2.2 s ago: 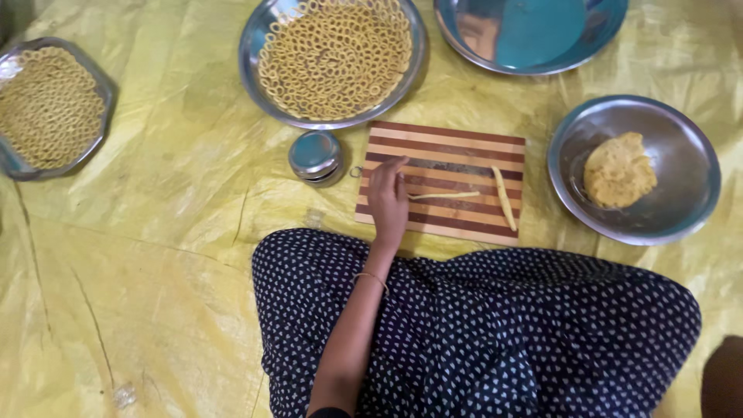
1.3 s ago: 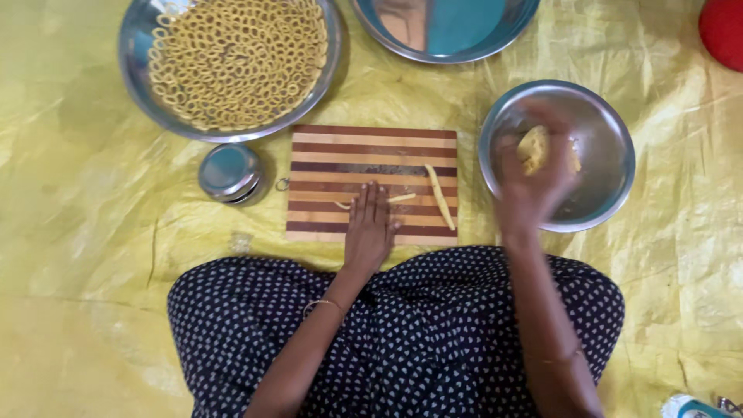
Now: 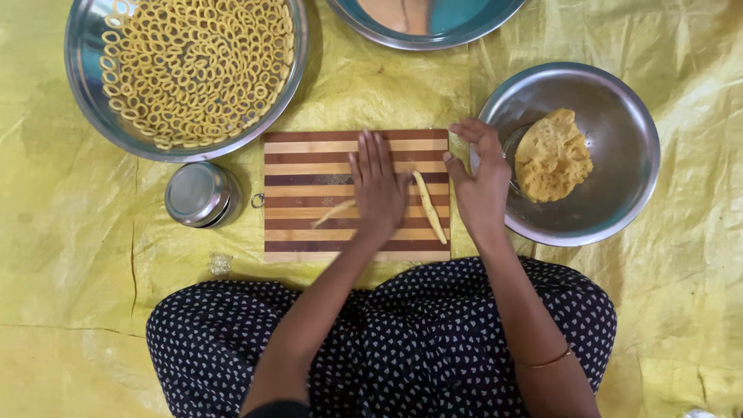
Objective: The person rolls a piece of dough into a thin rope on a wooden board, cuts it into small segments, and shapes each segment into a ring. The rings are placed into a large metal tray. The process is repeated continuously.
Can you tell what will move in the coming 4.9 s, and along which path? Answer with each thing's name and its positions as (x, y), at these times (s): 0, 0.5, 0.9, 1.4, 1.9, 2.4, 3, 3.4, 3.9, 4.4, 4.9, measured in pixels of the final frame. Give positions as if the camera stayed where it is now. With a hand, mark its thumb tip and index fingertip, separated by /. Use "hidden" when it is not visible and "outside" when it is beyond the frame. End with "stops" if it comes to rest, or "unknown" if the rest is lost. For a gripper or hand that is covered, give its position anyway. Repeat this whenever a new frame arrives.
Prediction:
thin dough rope: (354, 203) (359, 222) (363, 231) (359, 232) (358, 231) (347, 228) (342, 226) (348, 215) (356, 235) (350, 204) (355, 239)
left hand: (411, 165)/(376, 135) (423, 217)/(397, 179) (344, 226)/(306, 204) (313, 246)/(325, 229) (320, 239)/(329, 229) (312, 225)/(312, 221) (318, 228)/(311, 207) (351, 175)/(318, 142) (361, 215)/(328, 183) (397, 155)/(357, 124) (400, 233)/(369, 196)

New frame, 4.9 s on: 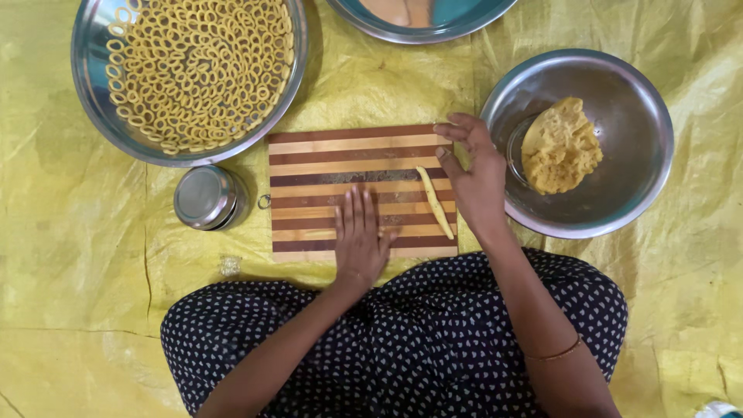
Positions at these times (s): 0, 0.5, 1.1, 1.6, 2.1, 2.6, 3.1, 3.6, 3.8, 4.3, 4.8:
thin dough rope: (354, 231) (353, 212) (351, 198) (356, 239) (355, 206) (358, 229) (361, 222) (362, 197) (366, 221) (361, 221) (362, 237)
left hand: (399, 223)/(367, 187) (403, 182)/(365, 147) (410, 145)/(372, 117) (426, 240)/(396, 200) (418, 164)/(382, 133) (375, 195)/(339, 163) (379, 189)/(343, 156) (366, 139)/(324, 114) (383, 185)/(348, 151) (330, 169)/(291, 144) (343, 205)/(308, 174)

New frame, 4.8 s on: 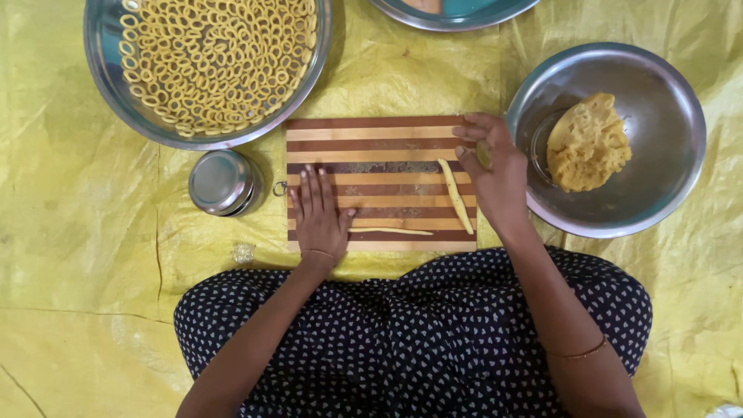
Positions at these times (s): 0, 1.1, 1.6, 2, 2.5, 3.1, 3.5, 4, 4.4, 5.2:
thin dough rope: (371, 230) (361, 213) (364, 231) (357, 212) (357, 215) (365, 213) (367, 214) (375, 212) (380, 227) (384, 223)
left hand: (353, 197)/(319, 164) (368, 168)/(330, 136) (350, 204)/(313, 167) (288, 215)/(277, 189) (298, 212)/(295, 195) (316, 229)/(314, 209) (313, 217)/(312, 208) (323, 216)/(322, 207) (344, 220)/(345, 207) (343, 219)/(346, 213)
right hand: (460, 153)/(470, 119) (454, 156)/(465, 124) (461, 167)/(469, 137) (402, 207)/(384, 186) (369, 213)/(393, 179) (496, 185)/(443, 146) (508, 182)/(438, 128) (598, 181)/(481, 136) (355, 244)/(358, 214) (363, 232)/(360, 214)

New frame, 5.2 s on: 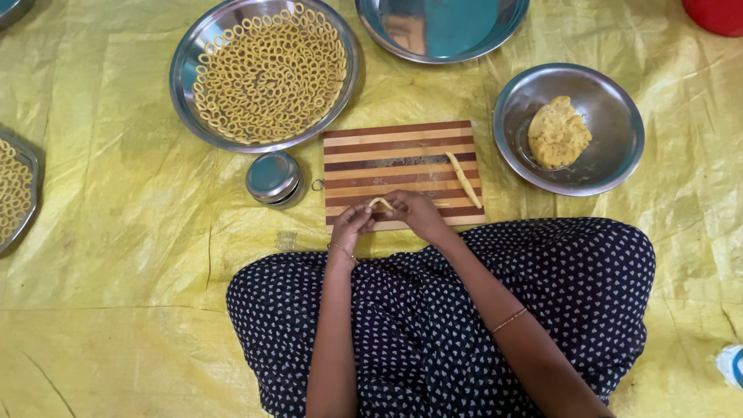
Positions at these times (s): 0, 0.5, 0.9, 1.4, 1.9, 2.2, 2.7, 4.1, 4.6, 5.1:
thin dough rope: (404, 209) (395, 215) (396, 206) (395, 198) (412, 191) (407, 177) (414, 188) (386, 199) (399, 209) (401, 211)
left hand: (371, 210)/(373, 208) (350, 207)/(349, 204) (350, 209)/(350, 206) (347, 209)/(340, 194) (399, 177)/(370, 151) (390, 144)/(364, 118) (410, 218)/(390, 186) (341, 211)/(316, 201) (371, 219)/(379, 215) (378, 225)/(382, 222)
right hand: (389, 214)/(386, 201) (402, 218)/(397, 200) (415, 207)/(413, 205) (420, 189)/(421, 185) (424, 170)/(423, 164) (428, 164)/(426, 160) (425, 164)/(424, 159) (373, 206)/(372, 198) (393, 205)/(390, 205) (396, 212)/(394, 205)

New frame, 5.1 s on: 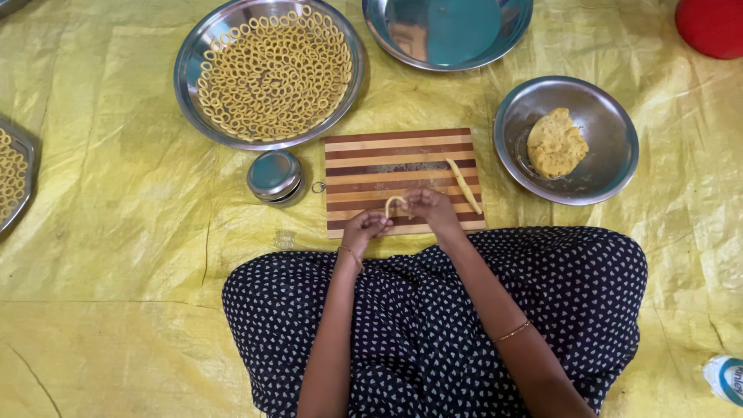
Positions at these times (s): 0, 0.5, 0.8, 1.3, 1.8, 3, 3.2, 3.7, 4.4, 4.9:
thin dough rope: (407, 206) (407, 213) (408, 209) (416, 203) (413, 211) (413, 214) (412, 215) (408, 224) stops
small dough ring: hidden (379, 212) (382, 208) (376, 210) (366, 207) (362, 210) (362, 210) (295, 144) hidden hidden
left hand: (384, 219)/(387, 217) (380, 213)/(381, 208) (382, 212)/(384, 206) (377, 213)/(376, 209) (365, 211)/(366, 210) (365, 213)/(367, 210) (364, 214)/(364, 212) (295, 153)/(298, 147) (345, 204)/(365, 189) (369, 220)/(375, 213)
right hand: (404, 206)/(402, 199) (393, 219)/(390, 215) (394, 216)/(390, 210) (399, 206)/(393, 197) (402, 210)/(391, 197) (402, 214)/(390, 203) (399, 214)/(390, 203) (404, 206)/(394, 193) (413, 193)/(407, 182) (435, 209)/(422, 204)

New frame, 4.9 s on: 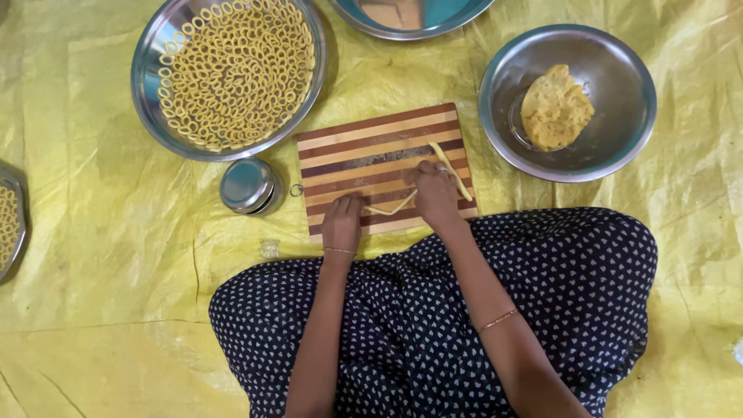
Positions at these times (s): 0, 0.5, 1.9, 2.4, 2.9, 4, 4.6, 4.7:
thin dough rope: (399, 208) (385, 194) (404, 200) (394, 193) (392, 202) (382, 177) (388, 226) (387, 225)
left hand: (355, 211)/(360, 203) (344, 208)/(346, 201) (406, 190)/(378, 161) (402, 182)/(380, 151) (376, 171)/(344, 149) (369, 140)/(337, 118) (316, 214)/(280, 203) (301, 218)/(271, 211)
right hand: (424, 191)/(410, 187) (411, 187)/(406, 179) (421, 163)/(420, 153) (420, 166)/(419, 156) (417, 167)/(416, 157) (417, 167)/(416, 159) (383, 200)/(376, 194) (369, 215)/(366, 210)

